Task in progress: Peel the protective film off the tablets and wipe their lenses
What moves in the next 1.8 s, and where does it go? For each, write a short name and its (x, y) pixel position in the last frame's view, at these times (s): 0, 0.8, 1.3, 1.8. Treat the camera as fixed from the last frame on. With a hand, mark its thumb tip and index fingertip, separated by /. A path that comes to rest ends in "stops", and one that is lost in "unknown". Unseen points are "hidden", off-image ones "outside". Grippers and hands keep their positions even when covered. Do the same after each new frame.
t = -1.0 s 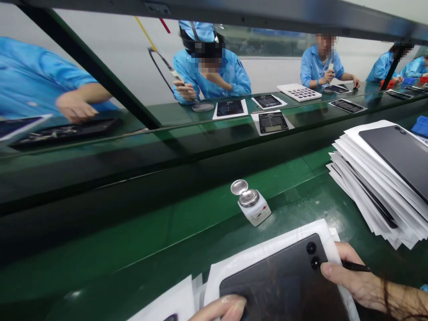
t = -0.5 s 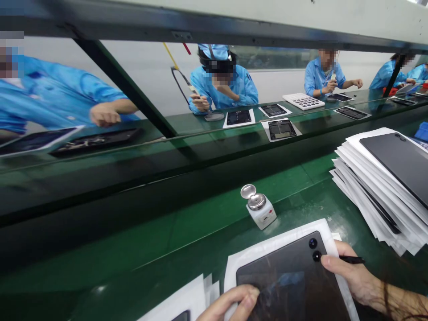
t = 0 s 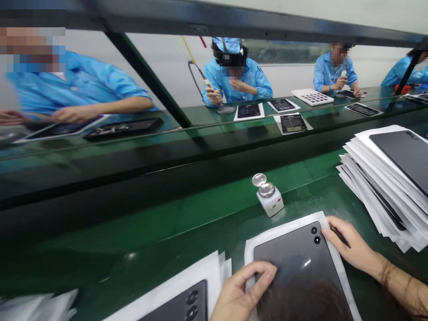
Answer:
dark gray tablet on white sleeve: (301, 278) (287, 277) stops
clear protective film: hidden (317, 303) (317, 306) outside
black tweezers: (340, 235) (343, 275) (345, 273) (340, 255)
right hand: (324, 229)/(318, 232) (319, 284)/(307, 270) (321, 280)/(310, 264) (351, 233)/(334, 265)

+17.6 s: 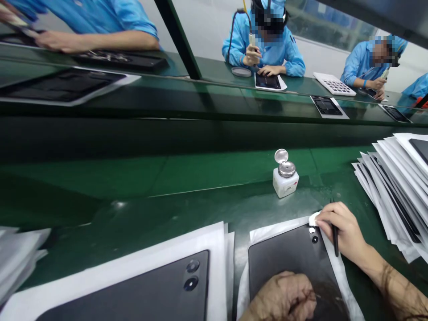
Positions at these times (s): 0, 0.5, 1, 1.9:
black tweezers: (335, 234) (334, 197) (329, 184) (343, 237)
small white wiping cloth: (314, 219) (314, 181) (291, 170) (291, 170)
left hand: (308, 318)/(305, 320) (312, 305)/(311, 305) (307, 308)/(310, 305) unknown
right hand: (322, 221)/(318, 225) (318, 182)/(315, 187) (308, 172)/(302, 170) (329, 224)/(319, 224)

